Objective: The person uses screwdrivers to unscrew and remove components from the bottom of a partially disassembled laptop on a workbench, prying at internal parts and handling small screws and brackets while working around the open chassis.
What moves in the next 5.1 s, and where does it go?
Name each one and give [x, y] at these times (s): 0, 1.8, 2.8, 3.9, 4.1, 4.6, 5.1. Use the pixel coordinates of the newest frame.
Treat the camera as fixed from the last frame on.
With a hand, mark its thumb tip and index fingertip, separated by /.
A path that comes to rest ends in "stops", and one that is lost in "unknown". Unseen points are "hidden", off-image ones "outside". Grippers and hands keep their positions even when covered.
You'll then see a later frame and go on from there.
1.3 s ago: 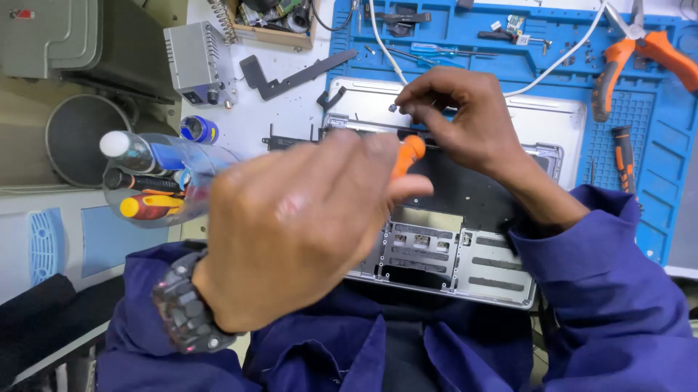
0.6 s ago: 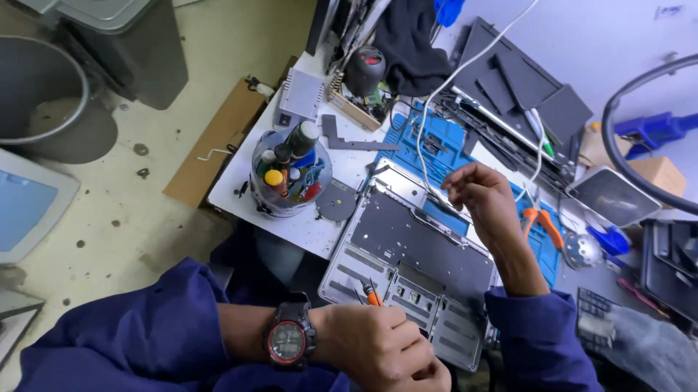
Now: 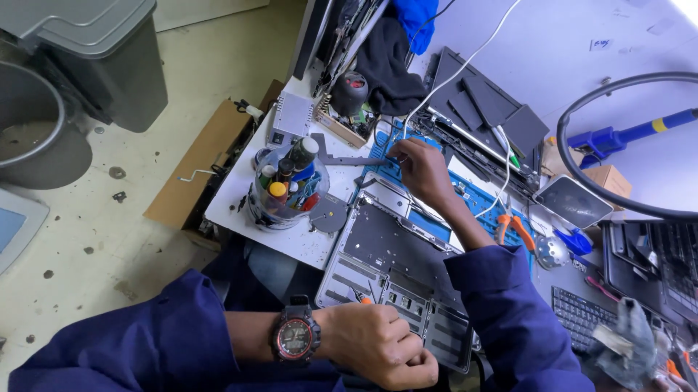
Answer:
orange precision screwdriver: [365, 302] [373, 306] [452, 317] [520, 246] [535, 244] [504, 233] [495, 238]
clear plastic tub of tools: [286, 187] outside hidden hidden hidden hidden hidden
red-handled tweezers: [356, 295] [360, 301] [411, 310] [343, 297] [353, 277] [344, 258] [342, 257]
left hand: [421, 345]/[415, 354] [413, 364]/[407, 354] [457, 343]/[479, 352] [395, 325]/[399, 318] [407, 300]/[415, 299] [393, 271]/[402, 263] [391, 268]/[400, 263]
right hand: [408, 157]/[390, 157] outside [454, 312]/[429, 297] [513, 243]/[510, 240] [524, 238]/[548, 227] [487, 231]/[519, 221] [475, 236]/[510, 226]

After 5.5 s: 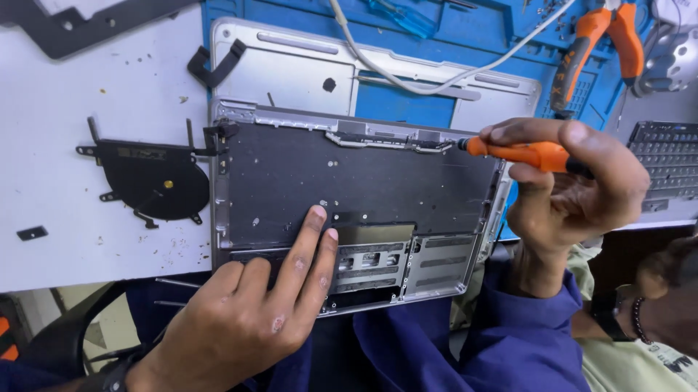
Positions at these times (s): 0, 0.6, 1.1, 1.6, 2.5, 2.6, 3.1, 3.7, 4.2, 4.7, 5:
orange precision screwdriver: [529, 155] [534, 164] [532, 166] [535, 170] [537, 167] [530, 165] [537, 163] [553, 162] [554, 175] [558, 183] [560, 173]
left hand: [302, 264]/[324, 234] [303, 264]/[319, 238] [305, 267]/[318, 237] [301, 270]/[321, 238] [300, 268]/[321, 236] [302, 267]/[320, 235] [300, 269]/[320, 235] [307, 272]/[330, 240] [320, 273]/[330, 238] [328, 273]/[334, 238] [327, 271]/[332, 238]
right hand: [529, 153]/[576, 135] [547, 162]/[598, 146] [510, 165]/[601, 147] [530, 167]/[608, 155] [549, 184]/[615, 157] [554, 181]/[598, 162] [573, 159]/[621, 149] [584, 178]/[616, 156] [546, 180]/[611, 162] [571, 209]/[580, 168] [574, 194]/[605, 157]

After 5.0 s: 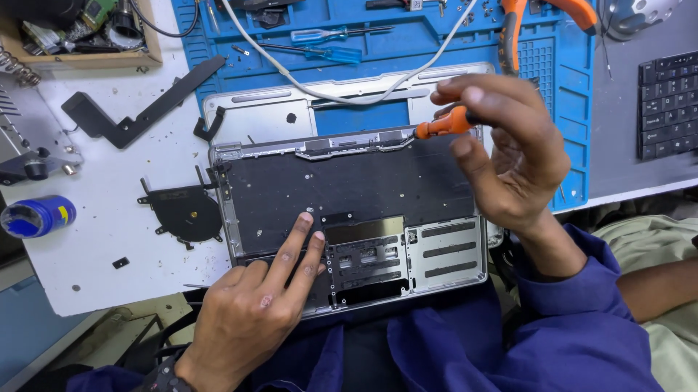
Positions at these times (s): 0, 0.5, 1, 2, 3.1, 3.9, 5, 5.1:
orange precision screwdriver: [447, 124] [446, 129] [508, 107] [558, 174] [498, 165] [453, 206] [491, 175] [520, 158]
red-handled tweezers: [197, 287] [196, 287] [200, 286] hidden hidden [306, 199] hidden hidden
long thin metal bracket: [356, 151] [356, 151] [356, 151] [356, 151] [360, 156] [366, 185] [390, 135] [404, 118]
left hand: [318, 262]/[316, 233] [311, 262]/[314, 236] [319, 265]/[318, 235] [317, 144]/[319, 165] [292, 170]/[295, 172] [328, 177]/[339, 178] [348, 178]/[340, 124] [350, 180]/[342, 158]
right hand: [470, 139]/[472, 100] [446, 139]/[487, 105] [471, 117]/[566, 60] [534, 185]/[623, 96] [473, 175]/[483, 140] [440, 200]/[433, 179] [464, 154]/[457, 154] [481, 134]/[484, 134]

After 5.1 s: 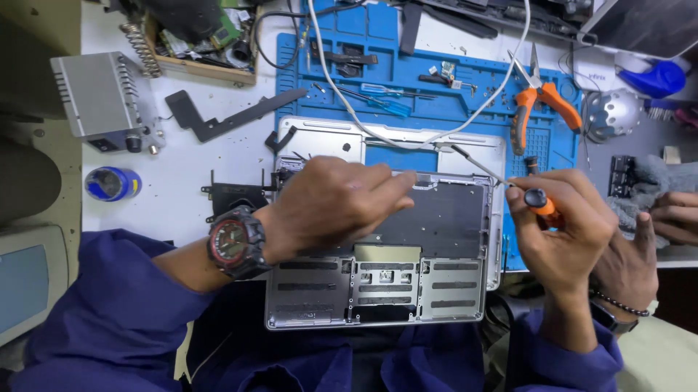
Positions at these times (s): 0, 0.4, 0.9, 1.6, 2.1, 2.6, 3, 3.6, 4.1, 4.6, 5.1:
orange precision screwdriver: [543, 206] [443, 83] [419, 64] [460, 195] [455, 209] [464, 222] [449, 204] [504, 201] [489, 178] [468, 180] [476, 191]
red-handled tweezers: hidden [311, 167] [297, 163] [300, 163] [260, 152] [258, 154] [257, 152] [241, 146] [244, 144] [288, 279] [293, 332]
long thin metal bracket: [469, 159] [376, 57] [350, 43] [379, 56] stops
left hand: [410, 201]/[405, 183] [397, 236]/[399, 211] [375, 183]/[361, 195] [338, 167]/[329, 173] [346, 168]/[327, 177] [346, 170]/[327, 177] [348, 169]/[331, 176] [357, 157]/[328, 151] [354, 151]/[332, 145] [414, 309]/[395, 276] [363, 321]/[382, 306]
right hand: [515, 183]/[515, 185] [439, 80]/[433, 79] [403, 62]/[408, 63] [473, 203]/[449, 180] [460, 201]/[437, 185] [461, 210]/[440, 197] [456, 205]/[440, 193] [480, 179]/[488, 175] [472, 171]/[476, 173] [472, 181]/[465, 172] [482, 201]/[474, 192]

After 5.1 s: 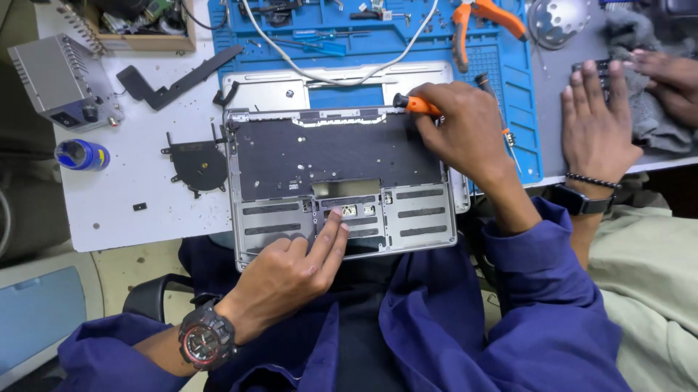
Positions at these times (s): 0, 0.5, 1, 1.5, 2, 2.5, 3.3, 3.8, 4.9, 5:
orange precision screwdriver: [417, 105] [512, 61] [556, 33] [514, 71] [557, 76] [499, 76] [463, 94] [452, 98] stops
grey laptop top case with keyboard: [342, 182] [350, 173] [361, 114] [358, 85] [374, 79] [358, 166] [354, 192] [359, 190] stops
red-handled tweezers: [251, 255] [223, 276] [231, 160] [240, 43] [249, 78] [190, 253] [241, 263] [142, 189] stops
left hand: [319, 240]/[339, 227] [337, 247]/[341, 233] [304, 51]/[282, 52] outside/[241, 24] [266, 6]/[254, 34] [355, 207]/[345, 193] [349, 238]/[333, 251] [212, 165]/[238, 131] [198, 159]/[219, 143] [195, 159]/[219, 147]
right hand: [425, 114]/[416, 106] [483, 49]/[475, 57] [507, 72]/[513, 58] [471, 73]/[484, 68] [540, 68]/[523, 71] [470, 69]/[474, 87] [437, 97]/[444, 98] [428, 100]/[438, 103] [427, 99]/[430, 99] [427, 99]/[429, 99]

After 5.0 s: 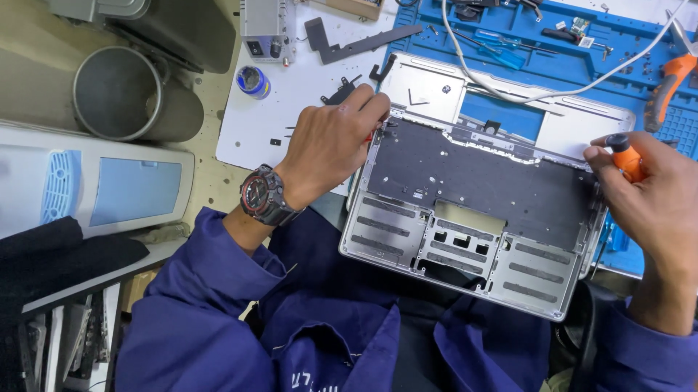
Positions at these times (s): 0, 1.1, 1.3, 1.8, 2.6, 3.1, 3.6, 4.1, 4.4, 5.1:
orange precision screwdriver: [626, 159] [632, 160] [626, 163] [679, 158] [647, 186] stops
grey laptop top case with keyboard: [471, 212] [453, 211] [444, 207] [444, 204] [436, 199] stops
red-handled tweezers: [294, 132] [373, 245] [371, 245] [369, 240] [363, 233] [368, 187] [370, 146] [372, 145] stops
small translucent blue screwdriver: hidden [617, 232] [617, 232] [617, 232] [617, 232] [617, 232] [617, 232] [622, 231] [634, 238] [669, 259]
left hand: [345, 124]/[373, 121] [442, 270]/[460, 271] [436, 264]/[449, 270] [435, 261]/[449, 267] [432, 255]/[445, 256] [452, 201]/[456, 205] [450, 177]/[451, 171] [431, 216]/[439, 192] [427, 224]/[440, 195] [461, 177]/[456, 170]
right hand: [595, 148]/[596, 149] [616, 160]/[623, 163] [615, 166]/[616, 161] [679, 163]/[690, 138] [645, 184]/[665, 147] [632, 167]/[637, 159] [664, 152]/[664, 150] [636, 180]/[643, 181] [616, 214]/[624, 184] [682, 229]/outside

